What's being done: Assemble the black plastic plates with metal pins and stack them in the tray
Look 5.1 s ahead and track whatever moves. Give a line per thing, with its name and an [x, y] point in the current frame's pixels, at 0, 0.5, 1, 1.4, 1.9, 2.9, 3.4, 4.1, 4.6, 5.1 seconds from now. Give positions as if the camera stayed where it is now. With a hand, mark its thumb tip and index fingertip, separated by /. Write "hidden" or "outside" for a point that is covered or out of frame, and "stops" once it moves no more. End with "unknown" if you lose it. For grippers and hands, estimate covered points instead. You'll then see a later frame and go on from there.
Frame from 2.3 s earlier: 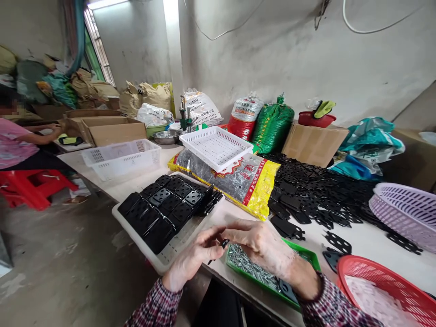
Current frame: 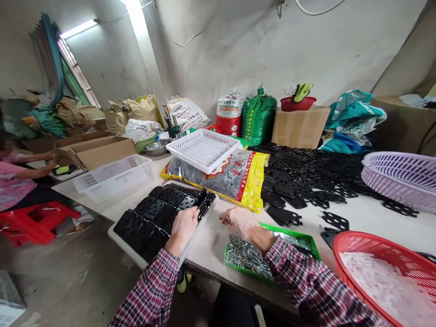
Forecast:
solid black plastic plate: [283, 217] [283, 217] [276, 208] [288, 207] [247, 241] [229, 240] [243, 248] [265, 261] [255, 256] [238, 246]
perforated black plastic plate: hidden [290, 268] [290, 268] [290, 268] [290, 268] [290, 268] [287, 265] [270, 248] [256, 251] [239, 244]
left hand: [197, 211]/[200, 211] [198, 210]/[200, 206] [251, 253]/[256, 243] [246, 249]/[251, 240] [249, 241]/[249, 236] [229, 232]/[229, 231] unknown
right hand: [230, 223]/[226, 227] [283, 193]/[285, 193] [280, 213]/[281, 207] [289, 203]/[289, 201] [263, 213]/[264, 220] [293, 231]/[286, 235] [306, 263]/[294, 251] [292, 258]/[280, 254] [287, 255]/[276, 251] [270, 244]/[263, 241]

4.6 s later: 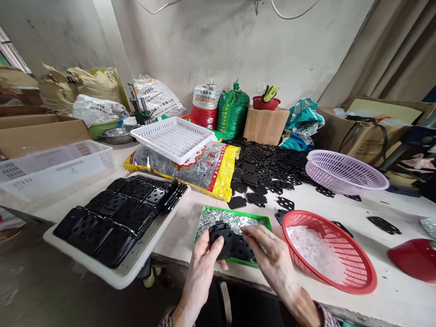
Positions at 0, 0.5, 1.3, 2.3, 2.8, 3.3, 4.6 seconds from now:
solid black plastic plate: [221, 242] [205, 235] [205, 237] [202, 236] [210, 238] [234, 252] [230, 263]
perforated black plastic plate: [221, 236] [206, 232] [206, 234] [204, 233] [212, 235] [234, 246] [231, 256]
left hand: [220, 237]/[216, 227] [207, 230]/[208, 226] [205, 230]/[205, 224] [206, 231]/[203, 228] [213, 234]/[210, 225] [233, 246]/[231, 236] [228, 253]/[232, 243]
right hand: [247, 237]/[239, 234] [235, 228]/[229, 227] [224, 234]/[221, 239] [306, 236]/[298, 237] [293, 226]/[289, 230] [243, 233]/[242, 238] [238, 241]/[231, 241]

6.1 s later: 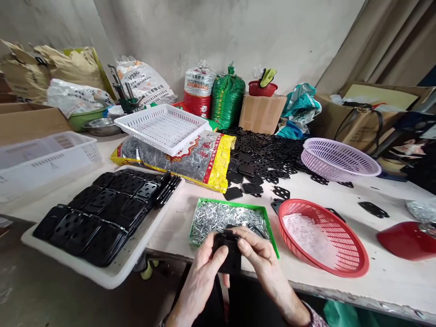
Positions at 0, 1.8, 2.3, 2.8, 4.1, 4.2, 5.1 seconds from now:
solid black plastic plate: [228, 253] hidden [216, 241] hidden [193, 234] [196, 236] [211, 232]
perforated black plastic plate: [228, 249] hidden [217, 238] hidden [194, 234] [197, 236] [212, 230]
right hand: [236, 240]/[225, 234] [223, 220]/[219, 220] [232, 224]/[222, 214] [237, 225]/[222, 211] [214, 226]/[210, 232] [215, 221]/[211, 226] [224, 225]/[218, 215]

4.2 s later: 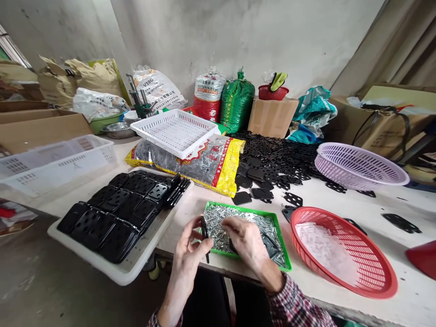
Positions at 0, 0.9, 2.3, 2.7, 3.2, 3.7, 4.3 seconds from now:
solid black plastic plate: [205, 239] [220, 236] [181, 235] [164, 222] [164, 197] [167, 200] [173, 190]
perforated black plastic plate: [206, 239] [221, 234] [183, 233] [166, 221] [166, 196] [169, 200] [174, 190]
left hand: [209, 236]/[201, 217] [223, 238]/[215, 215] [192, 245]/[194, 214] [172, 229]/[176, 199] [157, 208]/[165, 199] [161, 210]/[167, 197] [168, 202]/[171, 186]
right hand: [224, 226]/[220, 230] [234, 229]/[228, 219] [186, 239]/[181, 239] [169, 220]/[162, 222] [170, 187]/[169, 189] [171, 190]/[166, 194] [189, 188]/[181, 187]

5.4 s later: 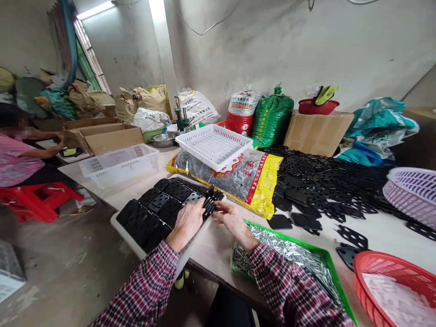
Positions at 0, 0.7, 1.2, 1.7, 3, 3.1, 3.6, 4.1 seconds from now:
solid black plastic plate: [280, 222] [280, 222] [280, 222] [278, 222] [272, 258] [272, 261] [282, 269] [280, 269]
perforated black plastic plate: hidden hidden [289, 277] [289, 277] [301, 265] [297, 260] [293, 256] [281, 264]
left hand: [201, 208]/[204, 199] [204, 214]/[203, 199] [235, 259]/[237, 253] [265, 312]/[267, 305] unknown
right hand: [214, 215]/[208, 204] [229, 226]/[222, 210] [289, 218]/[290, 218] [281, 222]/[282, 216] [301, 252]/[296, 249] [303, 252]/[295, 243] [307, 264]/[305, 266] [308, 277]/[290, 263]

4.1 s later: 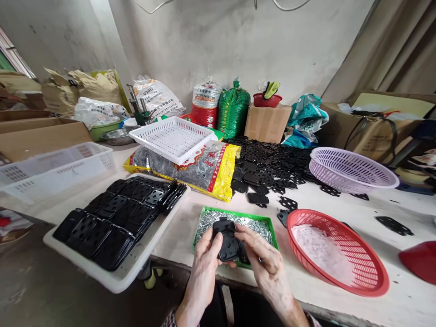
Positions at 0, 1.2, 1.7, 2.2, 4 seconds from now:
solid black plastic plate: [225, 243] [215, 235] [219, 240] [229, 245] [236, 260]
perforated black plastic plate: [227, 239] [215, 232] [220, 237] [230, 243] [236, 255]
left hand: [223, 243]/[224, 234] [215, 246]/[211, 232] [216, 235]/[213, 223] [228, 237]/[226, 230] [237, 246]/[237, 240]
right hand: [247, 243]/[234, 237] [247, 236]/[235, 227] unknown

